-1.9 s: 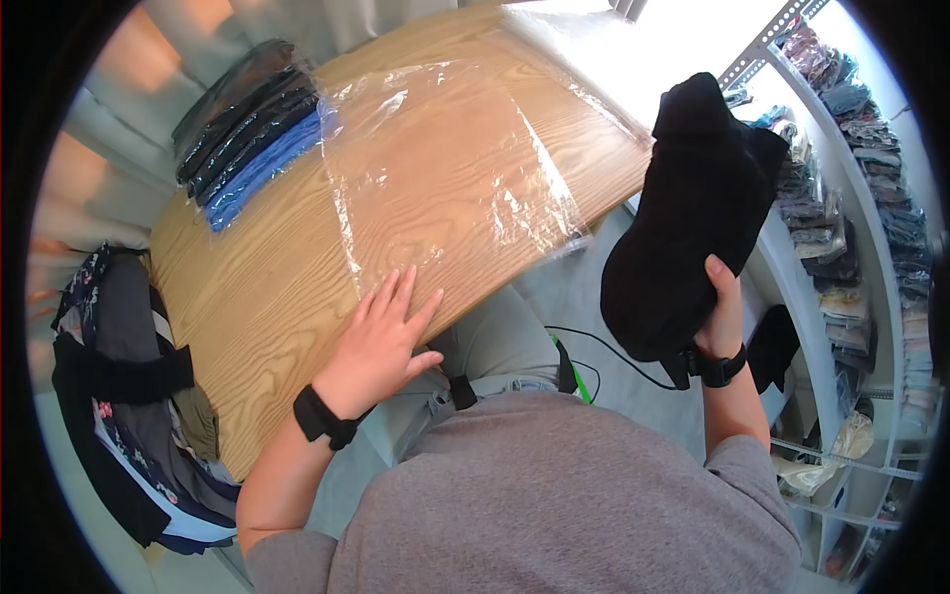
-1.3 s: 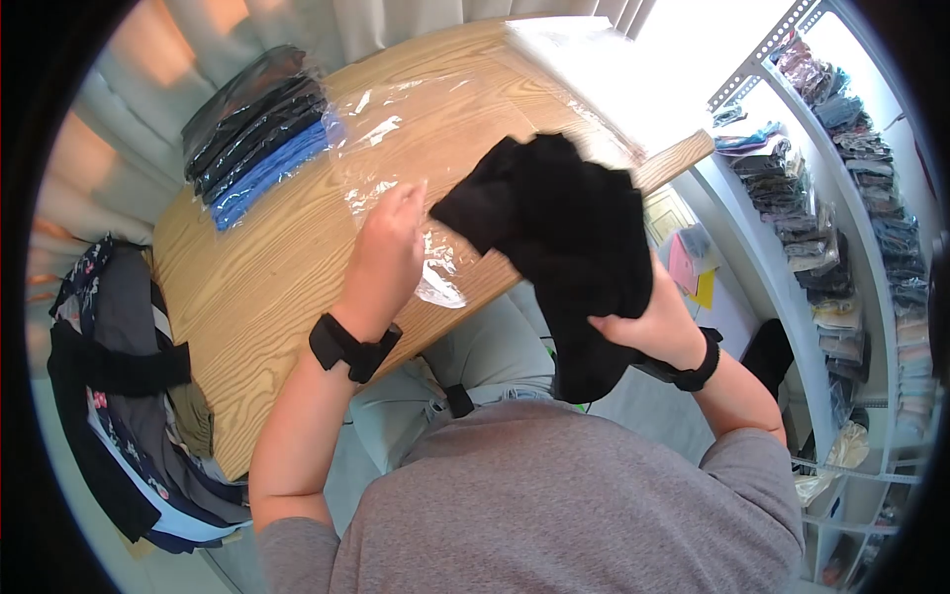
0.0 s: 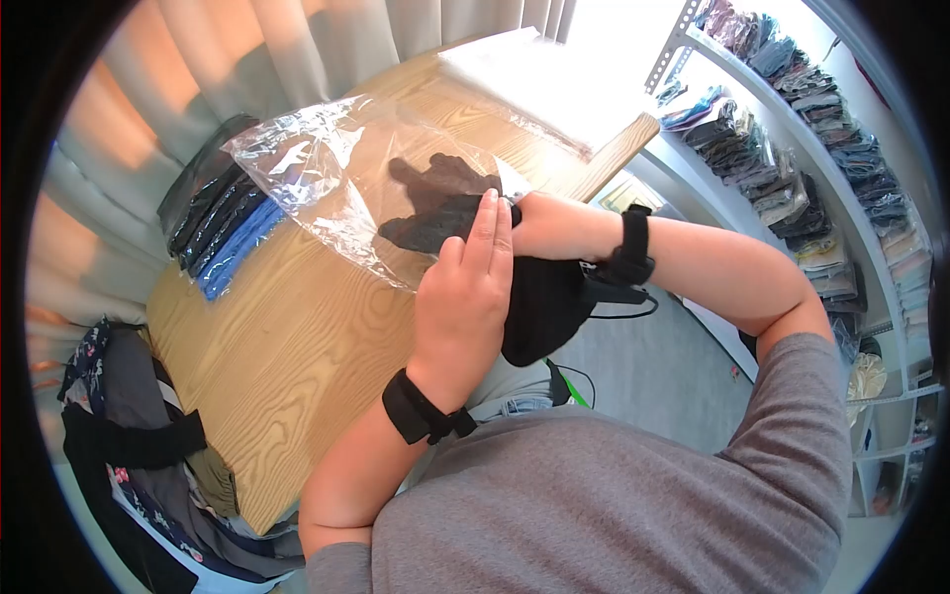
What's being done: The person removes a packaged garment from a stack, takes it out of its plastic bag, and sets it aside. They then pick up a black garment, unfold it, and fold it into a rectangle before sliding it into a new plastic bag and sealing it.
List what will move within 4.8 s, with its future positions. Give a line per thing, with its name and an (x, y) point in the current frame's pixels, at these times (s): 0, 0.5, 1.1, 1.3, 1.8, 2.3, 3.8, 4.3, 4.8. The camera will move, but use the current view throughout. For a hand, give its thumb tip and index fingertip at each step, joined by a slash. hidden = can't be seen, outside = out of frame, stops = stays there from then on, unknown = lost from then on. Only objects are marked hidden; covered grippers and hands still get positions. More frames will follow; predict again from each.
folded black garment: (497, 245) (474, 215) (466, 243) (459, 228) (441, 214) (415, 223) (305, 250) (305, 267) (317, 262)
clear plastic bag: (378, 186) (398, 194) (422, 212) (423, 204) (432, 208) (403, 217) (336, 266) (352, 305) (359, 306)
left hand: (476, 278)/(501, 207) (468, 296)/(499, 231) (440, 328)/(428, 340) (440, 326)/(433, 341) (450, 331)/(442, 348) (440, 333)/(432, 348) (429, 389)/(416, 404) (301, 438)/(326, 445) (300, 361)/(313, 383)
right hand: (494, 242)/(509, 236) (472, 230)/(479, 212) (525, 321)/(479, 273) (505, 302)/(453, 263) (445, 281)/(406, 222) (471, 309)/(443, 244) (375, 234)/(345, 189) (475, 243)/(475, 261) (423, 244)/(438, 260)

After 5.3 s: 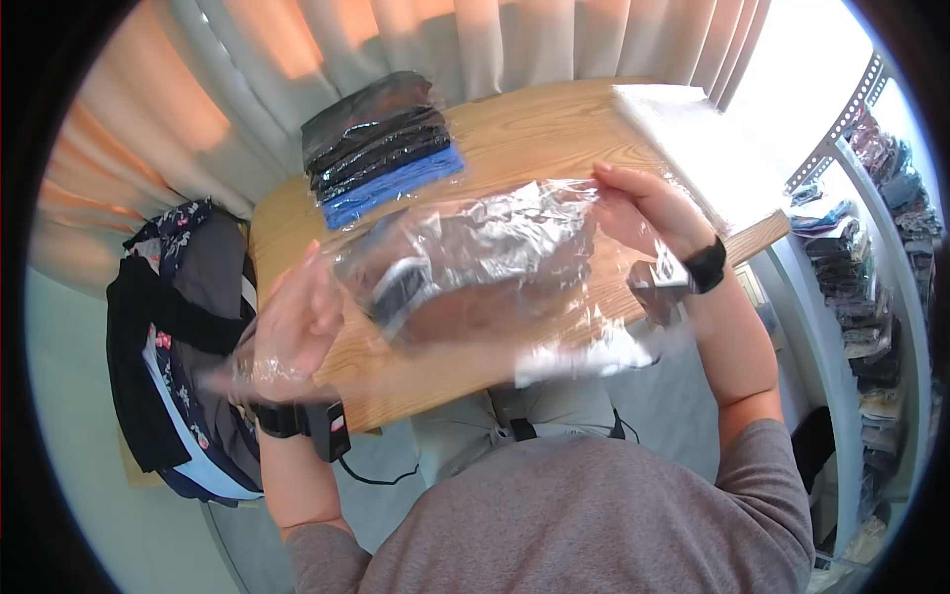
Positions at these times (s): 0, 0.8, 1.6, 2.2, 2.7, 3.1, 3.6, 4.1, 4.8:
folded black garment: (472, 275) (468, 294) (453, 265) (463, 256) (469, 274) (471, 274) (475, 276) (482, 285) (482, 285)
clear plastic bag: (468, 275) (454, 270) (432, 185) (468, 278) (490, 324) (489, 318) (487, 305) (486, 295) (497, 285)
left hand: (309, 257)/(319, 272) (284, 306)/(302, 260) (277, 200)/(297, 204) (369, 335)/(385, 335) (404, 385)/(411, 377) (398, 381)/(410, 376) (388, 375)/(405, 374) (382, 351)/(401, 371) (392, 338)/(410, 366)
right hand: (598, 170)/(578, 182) (558, 188)/(537, 194) (566, 102)/(543, 135) (584, 267)/(574, 270) (599, 316)/(592, 307) (602, 316)/(595, 299) (593, 323)/(585, 309) (606, 289)/(593, 310) (513, 340)/(501, 309)

